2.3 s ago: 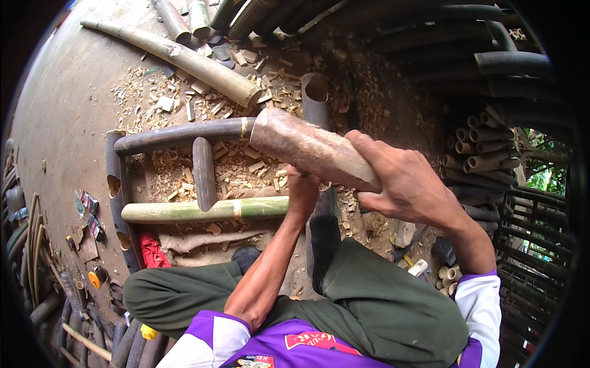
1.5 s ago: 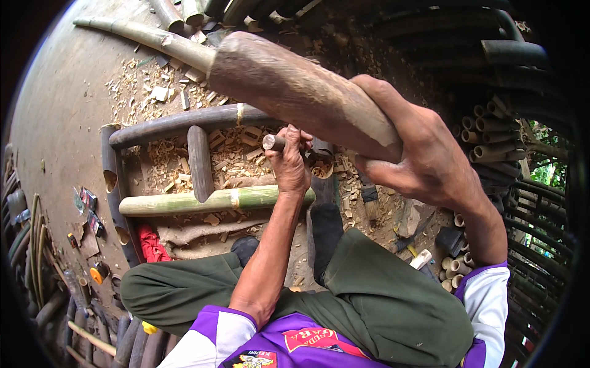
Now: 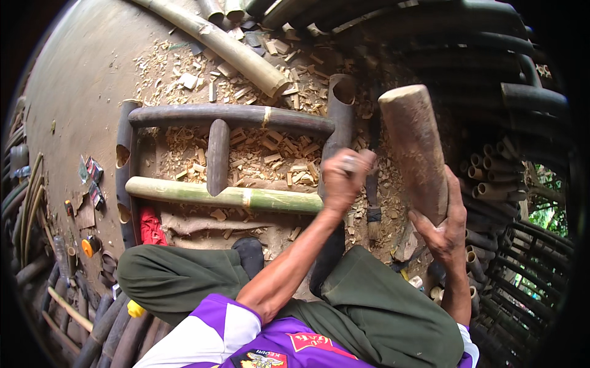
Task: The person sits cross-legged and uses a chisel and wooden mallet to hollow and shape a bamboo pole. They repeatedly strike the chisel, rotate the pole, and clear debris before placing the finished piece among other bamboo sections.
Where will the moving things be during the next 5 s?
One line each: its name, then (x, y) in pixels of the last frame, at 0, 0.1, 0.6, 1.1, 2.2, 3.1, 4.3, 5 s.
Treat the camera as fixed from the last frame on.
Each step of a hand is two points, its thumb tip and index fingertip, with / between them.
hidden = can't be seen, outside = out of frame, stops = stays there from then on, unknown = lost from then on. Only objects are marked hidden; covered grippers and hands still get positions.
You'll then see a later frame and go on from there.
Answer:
wooden mallet: (417, 152) (422, 154) (389, 155) (357, 166) (391, 170) (414, 175) (416, 199) (416, 199)
chisel: (348, 166) (312, 168) (319, 177) hidden (382, 179) (344, 128) (406, 151) hidden
long pale green bamboo pole: (217, 40) (217, 40) (217, 40) (217, 40) (217, 40) (217, 40) (217, 40) (181, 8)
left hand: (367, 155)/(364, 166) (343, 152)/(347, 160) (347, 167)/(350, 169) (368, 171)/(366, 159) (394, 172)/(380, 177) (363, 138)/(364, 141) (286, 203)/(267, 176) (292, 200)/(274, 172)
right hand: (415, 214)/(439, 162) (416, 214)/(443, 162) (398, 219)/(420, 162) (389, 221)/(399, 161) (399, 223)/(423, 175) (404, 201)/(416, 186) (321, 198)/(330, 177) (267, 84)/(284, 69)

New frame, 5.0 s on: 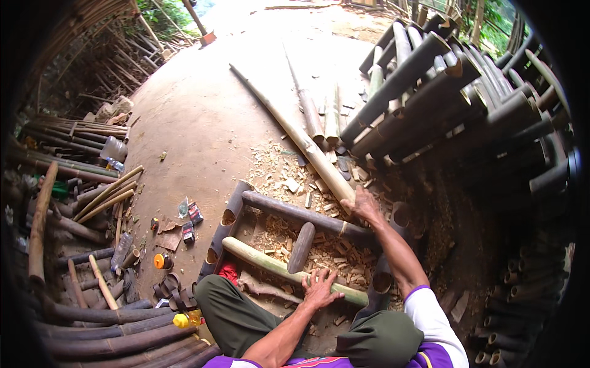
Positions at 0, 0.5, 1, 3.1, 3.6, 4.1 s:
chisel: hidden hidden hidden hidden (338, 255) (376, 247)
long pale green bamboo pole: (300, 138) (302, 171) (341, 169) (421, 326) (432, 278) (472, 329)
left hand: (347, 295)/(339, 271) (354, 255)/(336, 240) (393, 239)/(393, 235) (474, 354)/(505, 304) (455, 352)/(487, 311) (446, 358)/(496, 300)
right hand: (348, 203)/(362, 193) (403, 286)/(410, 262) (393, 361)/(412, 344) unknown

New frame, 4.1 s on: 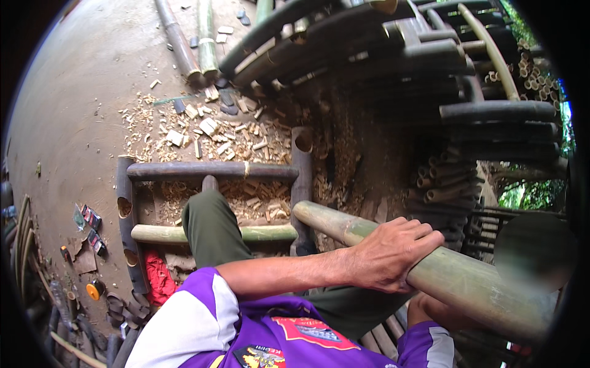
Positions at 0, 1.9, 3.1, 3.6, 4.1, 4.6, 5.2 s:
chisel: (300, 198) hidden (259, 180) (220, 131) stops
long pale green bamboo pole: (429, 267) (423, 247) (422, 255) (416, 248) (394, 247) (414, 263) (460, 335)
left hand: (407, 284)/(439, 235) (284, 208)/(282, 206) (273, 196)/(273, 189) (329, 227)/(352, 170) (358, 257)/(376, 226) (404, 290)/(437, 238) (238, 168)/(241, 145)

